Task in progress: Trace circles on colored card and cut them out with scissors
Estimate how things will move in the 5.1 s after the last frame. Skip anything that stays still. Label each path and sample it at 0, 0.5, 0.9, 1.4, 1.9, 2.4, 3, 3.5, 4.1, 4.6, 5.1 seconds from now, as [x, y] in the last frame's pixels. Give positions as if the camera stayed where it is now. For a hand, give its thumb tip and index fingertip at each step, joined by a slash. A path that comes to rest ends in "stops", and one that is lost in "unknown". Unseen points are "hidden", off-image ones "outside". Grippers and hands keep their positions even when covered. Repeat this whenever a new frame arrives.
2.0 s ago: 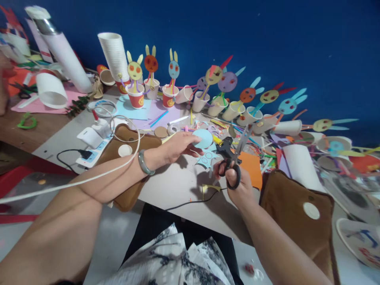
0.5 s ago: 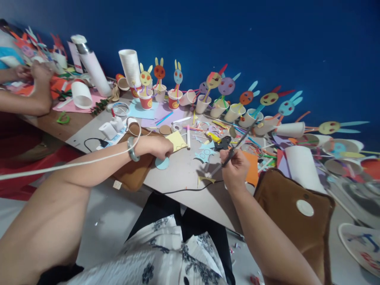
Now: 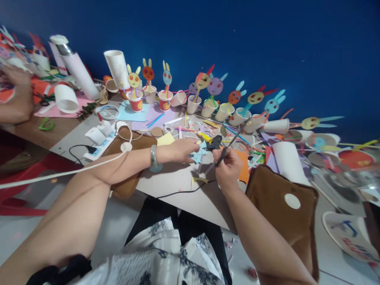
black-handled scissors: [227, 148] [233, 147] [231, 146] [227, 150] [231, 151] [234, 149] [215, 149] [215, 154] [215, 159] [206, 167] [211, 152]
light blue card scrap with traced circles: [198, 154] [198, 146] [200, 139] [200, 145] [202, 154] [206, 155] [196, 162] [191, 164] [189, 144] [190, 146] [183, 126]
left hand: [191, 160]/[193, 154] [191, 148]/[193, 149] [193, 142]/[194, 141] [194, 144]/[196, 143] [194, 159]/[198, 151] [185, 154]/[189, 156] [189, 160]/[189, 160] [196, 150]/[194, 155] [188, 146]/[190, 144] [185, 149]/[187, 149] [182, 126]/[183, 124]
right hand: [212, 150]/[216, 157] [218, 147]/[219, 156] [215, 150]/[215, 158] [212, 147]/[214, 152] [211, 148]/[215, 152] [216, 148]/[221, 152] [198, 154]/[199, 157] unknown

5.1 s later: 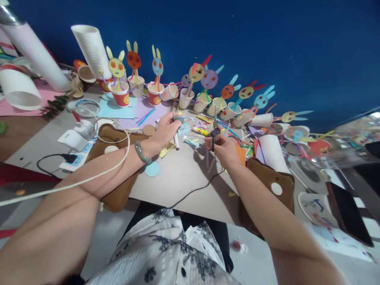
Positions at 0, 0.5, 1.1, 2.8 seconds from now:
black-handled scissors: [209, 150] [215, 133] [217, 144] [255, 141]
light blue card scrap with traced circles: [183, 125] [189, 127] [199, 147] [187, 137]
left hand: [179, 124]/[180, 121] [186, 129]/[184, 126] [200, 144]/[193, 146] [184, 142]/[180, 139]

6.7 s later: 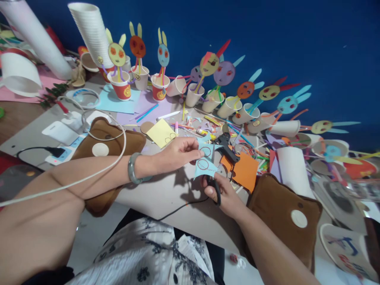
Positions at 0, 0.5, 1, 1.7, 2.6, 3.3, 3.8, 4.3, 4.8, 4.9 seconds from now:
light blue card scrap with traced circles: [205, 160] [205, 160] [205, 163] [204, 162] [204, 161] [202, 161] [201, 160] [199, 160] stops
left hand: [212, 155]/[196, 156] [213, 156]/[195, 157] [212, 158]/[196, 158] [210, 158]/[196, 159] [205, 156]/[197, 158] [205, 156]/[196, 158] [206, 155]/[196, 156] [204, 154]/[195, 154] stops

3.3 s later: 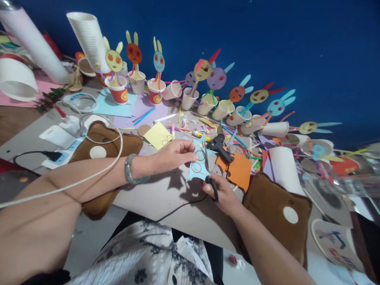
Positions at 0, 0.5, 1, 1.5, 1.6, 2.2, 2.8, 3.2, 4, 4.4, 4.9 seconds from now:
light blue card scrap with traced circles: [198, 162] [196, 160] [194, 160] [193, 159] [192, 159] [191, 160] [190, 161] [191, 160] [198, 152] [195, 157] [193, 156]
left hand: [200, 157]/[192, 159] [201, 156]/[192, 156] [199, 154]/[191, 155] [198, 153]/[191, 153] [198, 153]/[191, 153] [198, 156]/[192, 156] [197, 155]/[192, 156] [199, 155]/[193, 155] [210, 170]/[200, 166] [203, 155]/[201, 162] [208, 156]/[198, 161]

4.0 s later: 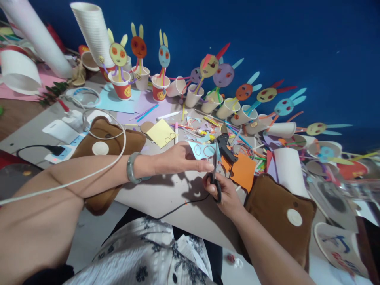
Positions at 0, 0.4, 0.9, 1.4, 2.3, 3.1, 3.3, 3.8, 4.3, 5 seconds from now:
left hand: [215, 169]/[204, 165] [209, 154]/[206, 161] [213, 155]/[202, 160] [208, 157]/[201, 161] [206, 156]/[200, 161] [207, 155]/[201, 158] [206, 154]/[200, 158] [205, 154]/[199, 157] [204, 152]/[198, 156] [215, 168]/[209, 163]

